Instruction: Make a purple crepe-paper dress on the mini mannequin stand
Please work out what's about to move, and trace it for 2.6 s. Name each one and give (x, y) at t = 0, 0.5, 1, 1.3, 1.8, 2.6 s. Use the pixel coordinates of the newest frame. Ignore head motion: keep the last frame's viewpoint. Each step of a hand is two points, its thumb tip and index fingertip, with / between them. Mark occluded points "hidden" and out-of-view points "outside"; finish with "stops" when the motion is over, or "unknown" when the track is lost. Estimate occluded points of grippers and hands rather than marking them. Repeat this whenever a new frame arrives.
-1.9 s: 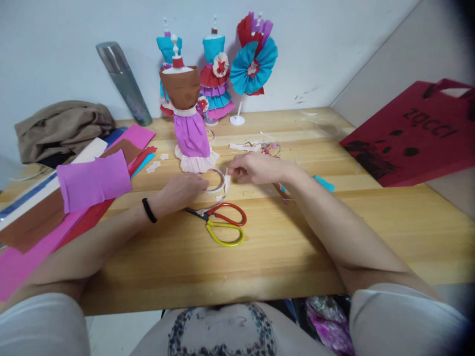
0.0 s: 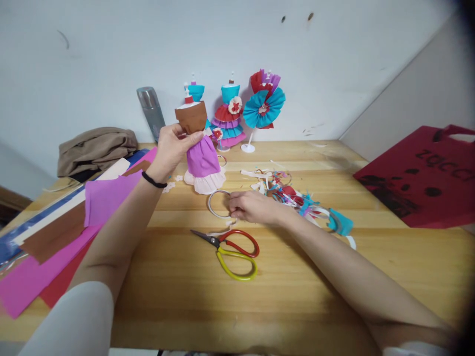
white strip of tape backing: (227, 226) (227, 226) (227, 226) (227, 226) (227, 226) (234, 204)
left hand: (205, 134)/(202, 131) (207, 136)/(202, 133) (205, 135)/(201, 135) (205, 134)/(200, 134) (207, 136)/(204, 137) (212, 143)/(206, 126)
right hand: (234, 213)/(235, 217) (229, 217)/(234, 216) (232, 214)/(235, 218) (234, 213)/(237, 219) (234, 208)/(227, 214) (248, 203)/(251, 206)

